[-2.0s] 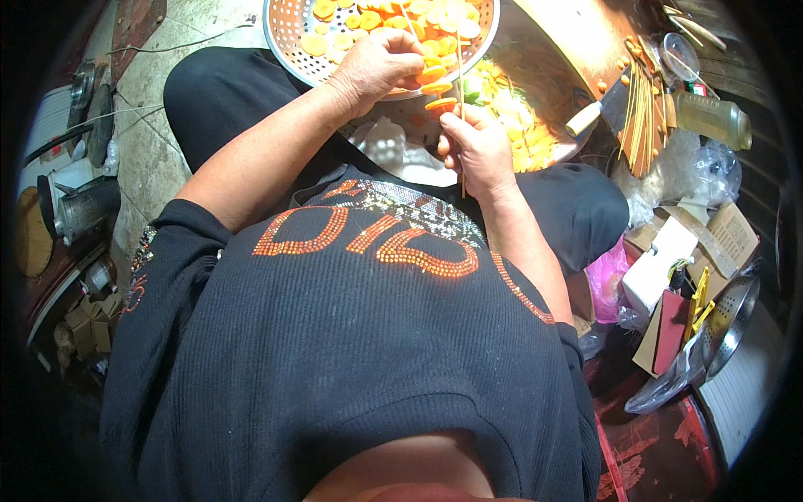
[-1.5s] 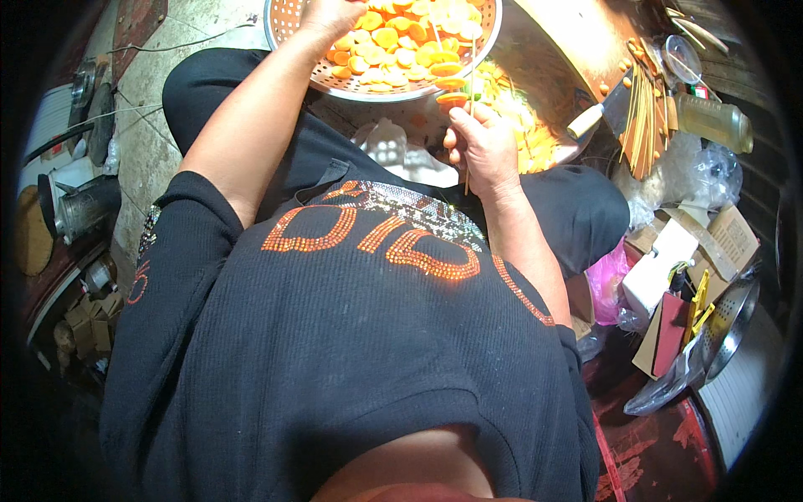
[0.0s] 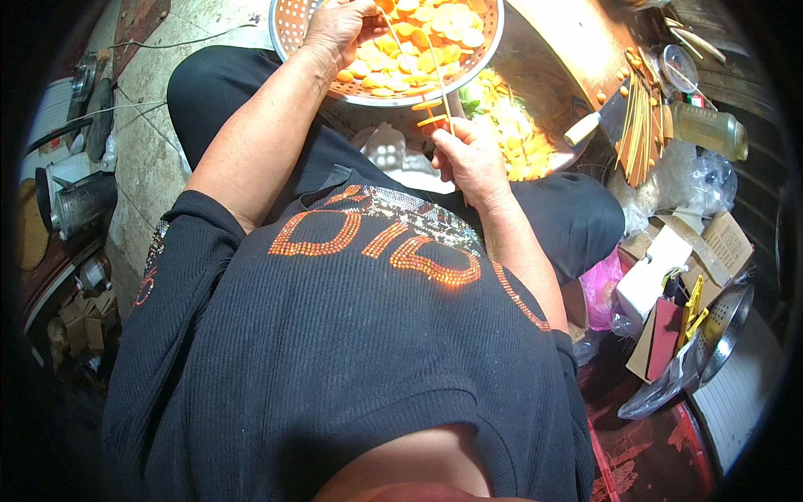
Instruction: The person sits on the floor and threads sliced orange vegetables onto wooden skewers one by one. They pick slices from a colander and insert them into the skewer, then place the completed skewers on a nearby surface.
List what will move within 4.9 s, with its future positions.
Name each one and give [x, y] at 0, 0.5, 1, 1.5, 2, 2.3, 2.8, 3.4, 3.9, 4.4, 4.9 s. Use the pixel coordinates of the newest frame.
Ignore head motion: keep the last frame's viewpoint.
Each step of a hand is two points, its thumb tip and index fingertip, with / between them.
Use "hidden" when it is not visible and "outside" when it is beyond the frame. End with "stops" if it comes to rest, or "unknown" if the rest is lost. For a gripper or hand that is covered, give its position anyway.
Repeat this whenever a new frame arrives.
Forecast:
wooden skewers with carrot slices: [419, 80] [438, 79] [442, 77] [451, 76] [444, 75] [441, 76] [431, 76] [424, 76] [423, 76] [418, 79] [414, 79]
carrot slice: [380, 14] [427, 49] [434, 53] [447, 53] [438, 57] [436, 59] hidden hidden hidden hidden hidden
carrot slice: hidden hidden hidden hidden hidden [373, 22] [388, 17] [388, 19] [387, 20] [390, 21] [405, 32]
left hand: [370, 6]/[372, 3] [422, 47]/[423, 43] [424, 53]/[427, 47] [375, 32]/[373, 12] [367, 32]/[358, 20] [376, 37]/[367, 29] [382, 12]/[384, 16] [384, 12]/[386, 16] [384, 11]/[386, 17] [389, 15]/[389, 19] [402, 33]/[402, 31]
right hand: [436, 130]/[426, 133] [449, 126]/[443, 133] [453, 120]/[445, 127] [459, 118]/[449, 124] [451, 124]/[449, 133] [448, 124]/[446, 134] [442, 125]/[435, 132] [438, 128]/[430, 129] [434, 129]/[428, 128] [432, 130]/[428, 133] [426, 137]/[423, 133]

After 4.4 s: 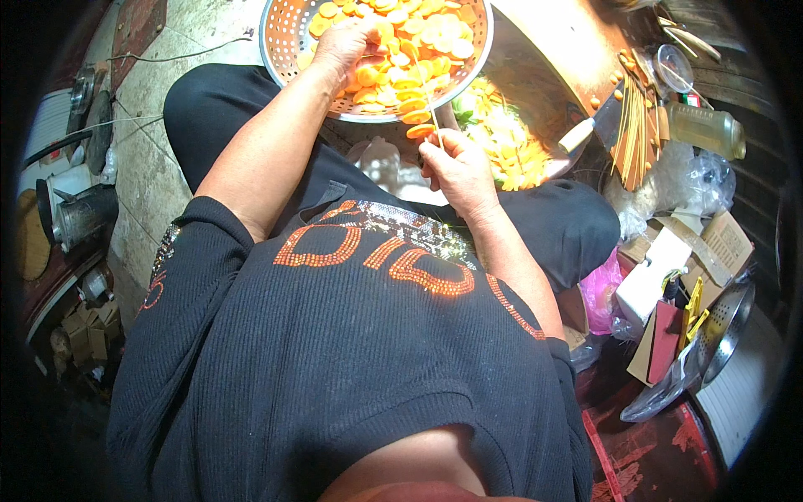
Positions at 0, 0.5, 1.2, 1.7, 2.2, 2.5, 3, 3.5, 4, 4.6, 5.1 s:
wooden skewers with carrot slices: [409, 93] [405, 93] [404, 94] [405, 91] [418, 86] [418, 87] [411, 89] [412, 91] [428, 90] [429, 84] [434, 83]
carrot slice: [380, 34] [395, 44] [397, 44] [388, 40] [378, 37] [375, 35] [373, 34] [375, 35] [414, 56] [417, 57] [426, 60]
left hand: [379, 28]/[379, 32] [393, 45]/[393, 44] [394, 44]/[395, 42] [384, 34]/[384, 35] [373, 32]/[374, 31] [370, 31]/[372, 32] [370, 28]/[371, 30] [375, 26]/[374, 22] [410, 56]/[408, 54] [400, 53]/[401, 51] [321, 30]/[320, 18]
right hand: [424, 144]/[420, 147] [418, 152]/[415, 147] [415, 154]/[413, 146] [424, 145]/[421, 143] [438, 137]/[434, 135] [439, 140]/[436, 138] [433, 146]/[431, 140] [433, 147]/[430, 146] [448, 140]/[445, 143] stops

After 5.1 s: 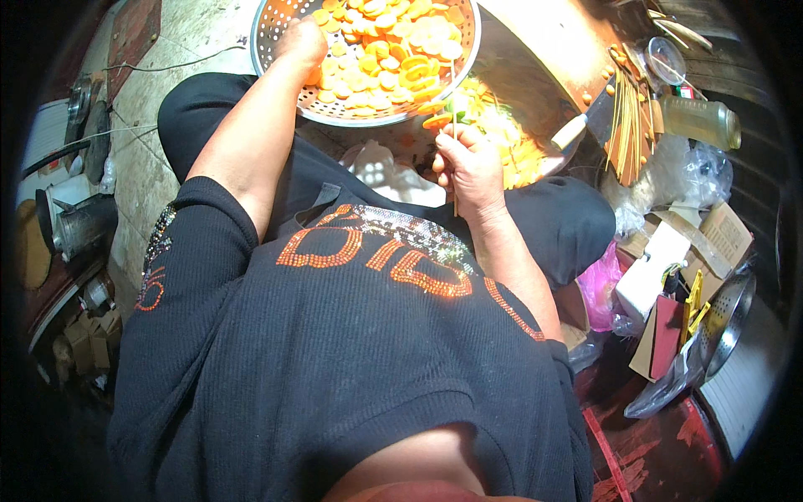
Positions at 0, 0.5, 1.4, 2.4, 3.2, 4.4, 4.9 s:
wooden skewers with carrot slices: [423, 85] [419, 87] [407, 90] [398, 95] [397, 98] [407, 89] [406, 90]
carrot slice: hidden [352, 37] [364, 38] [366, 39] [376, 45] [368, 42] [364, 38]
left hand: [312, 37]/[311, 25] [355, 49]/[352, 45] [363, 34]/[364, 31] [364, 32]/[365, 35] [373, 36]/[373, 37] [362, 35]/[365, 33] [358, 33]/[360, 34]
right hand: [441, 136]/[437, 139] [436, 137]/[431, 137] [426, 141]/[424, 142] [416, 146]/[415, 147] [415, 147]/[414, 148] [429, 142]/[426, 142] [428, 142]/[424, 140]

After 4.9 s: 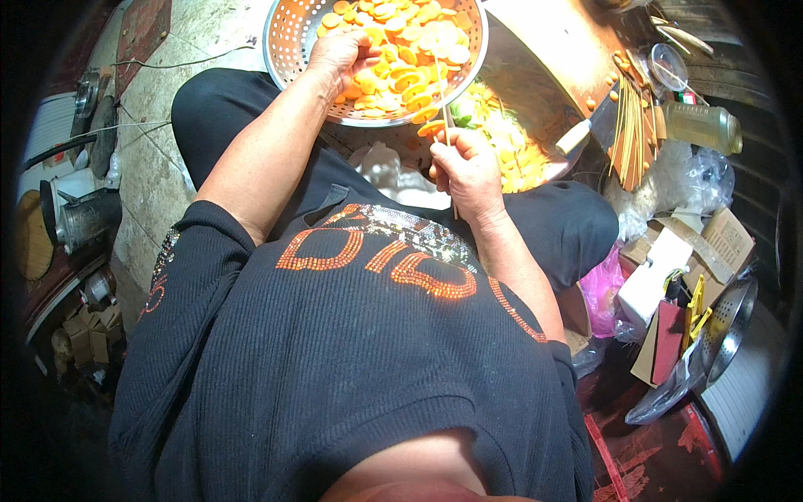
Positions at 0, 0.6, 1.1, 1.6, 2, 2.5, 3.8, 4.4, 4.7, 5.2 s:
carrot slice: [373, 41] [372, 42] [377, 43] [386, 50] [391, 52] [394, 53] [376, 41] [381, 38] [408, 58] [401, 60]
left hand: [367, 36]/[370, 37] [366, 36]/[370, 37] [374, 40]/[377, 38] [381, 48]/[384, 45] [387, 50]/[389, 48] [390, 49]/[392, 50] [374, 38]/[375, 35] [384, 40]/[384, 36] [401, 60]/[402, 55] [393, 62]/[395, 57]
right hand: [435, 144]/[432, 142] [435, 144]/[430, 146] [431, 144]/[428, 144] [425, 148]/[423, 147] [419, 149]/[420, 148] [414, 149]/[416, 146] [426, 155]/[426, 151] [434, 159]/[432, 159] stops

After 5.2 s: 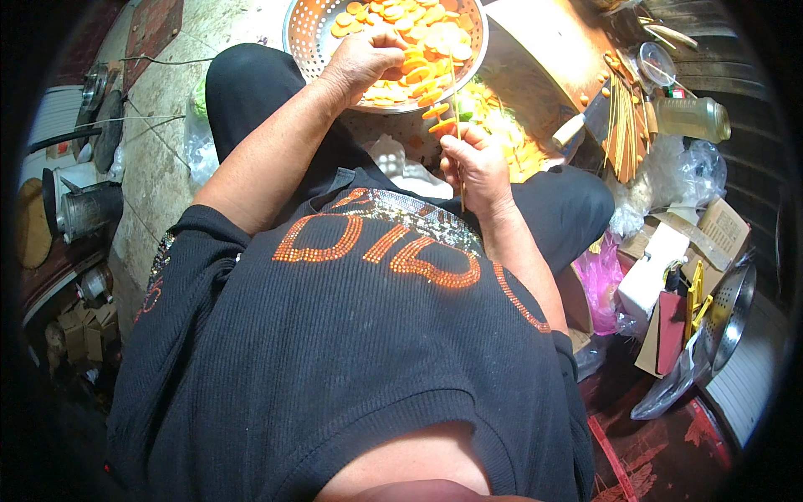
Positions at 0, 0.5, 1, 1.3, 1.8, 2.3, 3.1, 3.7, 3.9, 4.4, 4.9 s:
wooden skewers with carrot slices: [424, 85] [442, 81] [440, 84] [424, 87] [417, 90] [413, 92] [409, 97] stops
carrot slice: [410, 54] [432, 54] [430, 59] hidden hidden hidden hidden hidden hidden hidden hidden
carrot slice: hidden hidden [382, 61] [386, 45] [379, 43] [379, 42] [379, 45] [388, 54] stops
left hand: [404, 55]/[405, 51] [374, 44]/[373, 39] [374, 70]/[374, 66] [385, 47]/[385, 40] [375, 38]/[378, 34] [375, 38]/[380, 37] [378, 44]/[380, 40] [385, 55]/[389, 54] stops
right hand: [446, 137]/[443, 141] [459, 128]/[454, 131] [454, 130]/[451, 137] [446, 136]/[443, 139] [440, 139]/[437, 142] [438, 140]/[435, 144] [431, 144]/[430, 146] stops

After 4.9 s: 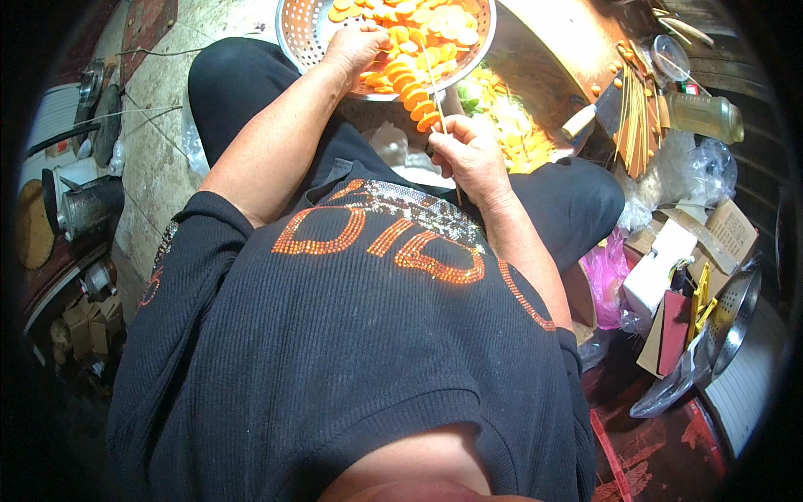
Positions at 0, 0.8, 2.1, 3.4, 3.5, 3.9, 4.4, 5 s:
carrot slice: [390, 38] [396, 41] [400, 44] [403, 49] [403, 49] [404, 49] hidden hidden
left hand: [389, 41]/[391, 40] [397, 48]/[398, 44] [399, 54]/[397, 52] [395, 55]/[397, 54] [395, 55]/[397, 54] [394, 54]/[396, 53] [396, 56]/[396, 56] [397, 57]/[400, 59]

